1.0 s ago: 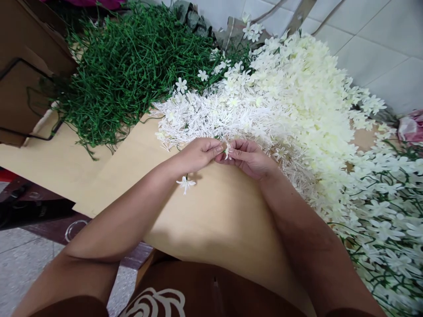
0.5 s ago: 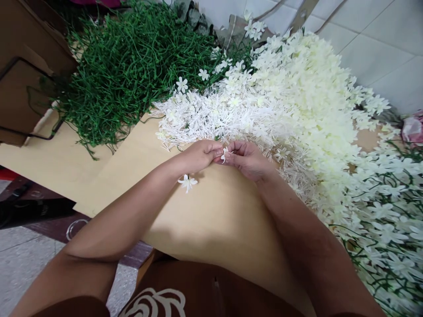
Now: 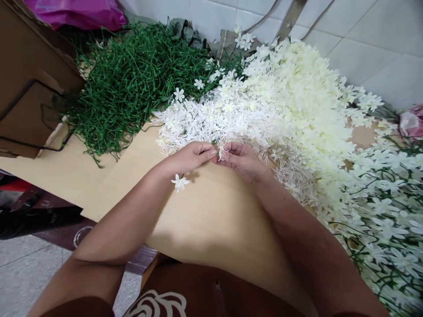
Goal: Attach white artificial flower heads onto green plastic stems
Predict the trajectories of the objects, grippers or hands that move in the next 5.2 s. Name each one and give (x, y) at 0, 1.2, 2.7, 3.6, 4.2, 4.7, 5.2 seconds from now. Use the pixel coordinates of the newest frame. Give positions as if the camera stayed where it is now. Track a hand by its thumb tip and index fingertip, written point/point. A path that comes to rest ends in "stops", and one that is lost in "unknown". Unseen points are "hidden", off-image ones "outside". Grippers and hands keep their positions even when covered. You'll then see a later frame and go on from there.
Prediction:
left hand: (223, 155)/(214, 163) (220, 144)/(219, 152) (213, 125)/(216, 125) (226, 136)/(225, 137) (219, 145)/(218, 136) (218, 145)/(216, 137) (219, 141)/(220, 135)
right hand: (220, 155)/(224, 155) (419, 106)/(401, 96) (260, 128)/(263, 126) (239, 133)/(246, 132) (228, 140)/(226, 142) (225, 142)/(223, 144) (222, 140)/(230, 141)

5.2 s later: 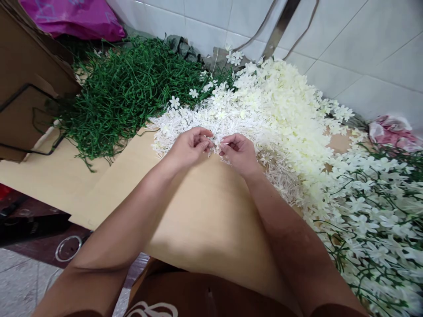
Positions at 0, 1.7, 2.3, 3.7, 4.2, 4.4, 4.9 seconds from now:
white flower head: (217, 145) (217, 146) (228, 142) (213, 158) (213, 159) (219, 153) (218, 158)
forked green plastic stem: hidden hidden (186, 55) (193, 175) (192, 176) (197, 172) (199, 174)
left hand: (212, 145)/(213, 140) (184, 53)/(186, 59) (186, 38)/(194, 53) (220, 155)/(207, 165) (217, 160)/(208, 168) (221, 152)/(213, 165) (221, 158)/(210, 168)
right hand: (215, 145)/(223, 145) (218, 147)/(220, 147) (231, 141)/(232, 140) (212, 160)/(220, 159) (210, 162)/(220, 160) (217, 157)/(221, 155) (214, 164)/(220, 160)

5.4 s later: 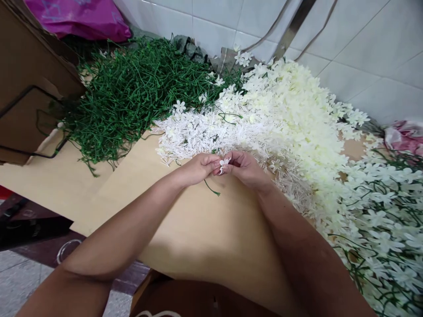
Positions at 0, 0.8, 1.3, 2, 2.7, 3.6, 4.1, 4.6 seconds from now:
white flower head: (223, 164) (249, 167) (235, 207) (225, 201) (225, 201) (225, 201) (225, 201) (204, 187)
forked green plastic stem: (206, 180) (219, 176) (207, 194) (207, 185) (207, 185) (207, 185) (210, 191) (210, 171)
white flower head: hidden hidden hidden hidden (244, 151) (227, 156) (235, 158) (234, 156)
left hand: (228, 164)/(214, 174) (230, 166)/(222, 174) (229, 182)/(224, 189) (216, 137)/(219, 139) (239, 155)/(234, 157) (230, 159)/(226, 152) (224, 173)/(222, 173) (230, 161)/(226, 158)
right hand: (222, 171)/(227, 166) (256, 172)/(253, 166) (240, 170)/(237, 174) (273, 140)/(275, 144) (256, 148)/(261, 148) (228, 158)/(230, 159) (234, 160)/(240, 158) (238, 159)/(241, 156)

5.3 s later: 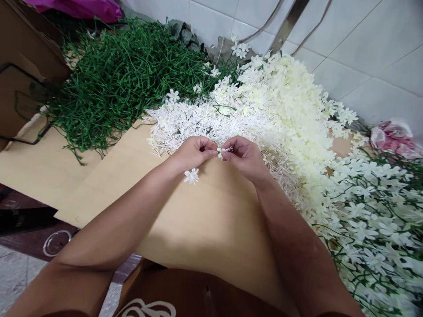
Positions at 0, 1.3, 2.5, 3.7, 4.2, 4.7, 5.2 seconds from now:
white flower head: (221, 152) (220, 153) (218, 161) hidden hidden hidden hidden
tangled green plastic stems: (224, 108) (224, 108) (224, 108) (224, 108) (224, 108) (213, 130) (202, 139)
left hand: (220, 155)/(215, 154) (219, 152)/(213, 160) (221, 157)/(210, 163) (229, 152)/(224, 161) (222, 154)/(226, 158) (213, 122)/(222, 135) (202, 117)/(199, 109)
right hand: (218, 155)/(224, 149) (219, 155)/(225, 154) (215, 165)/(223, 162) unknown

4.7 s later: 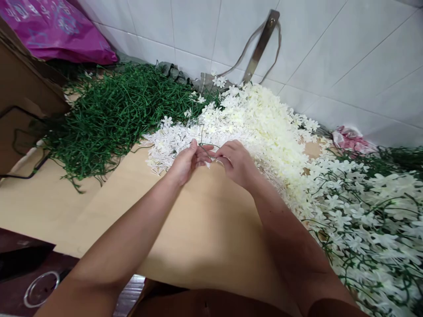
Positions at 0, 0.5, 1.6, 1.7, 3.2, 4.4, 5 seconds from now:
tangled green plastic stems: (206, 147) (197, 156) (199, 199) stops
white flower head: hidden hidden hidden (209, 162) (204, 150) stops
left hand: (206, 141)/(214, 151) (195, 138)/(192, 131) (211, 164)/(209, 170) (208, 156)/(207, 160) (208, 152)/(211, 147) (210, 157)/(206, 153) (202, 158)/(204, 152)
right hand: (220, 154)/(216, 159) (216, 166)/(212, 172) (226, 149)/(220, 148) (231, 144)/(227, 142) (223, 146)/(218, 150) (205, 156)/(208, 160) (208, 157)/(211, 160)

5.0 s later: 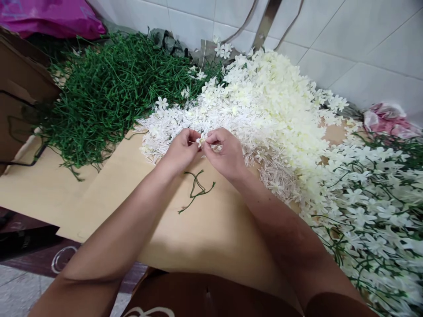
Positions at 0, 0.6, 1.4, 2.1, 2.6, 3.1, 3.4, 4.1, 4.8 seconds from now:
white flower head: (202, 140) (193, 132) (202, 136) (203, 138) (204, 138) (204, 140) stops
left hand: (199, 145)/(200, 138) (197, 134)/(195, 140) (205, 138)/(201, 138) (212, 134)/(200, 145) (203, 141)/(198, 139) (201, 141)/(198, 140) (201, 141)/(198, 140) (201, 139)/(203, 138) (205, 159)/(198, 159)
right hand: (205, 144)/(208, 147) (213, 136)/(215, 139) (213, 138)/(209, 138) (200, 138)/(208, 142) (216, 137)/(212, 135) (210, 142)/(209, 145) (211, 142)/(210, 146) (209, 141)/(209, 144) (201, 138)/(211, 142)

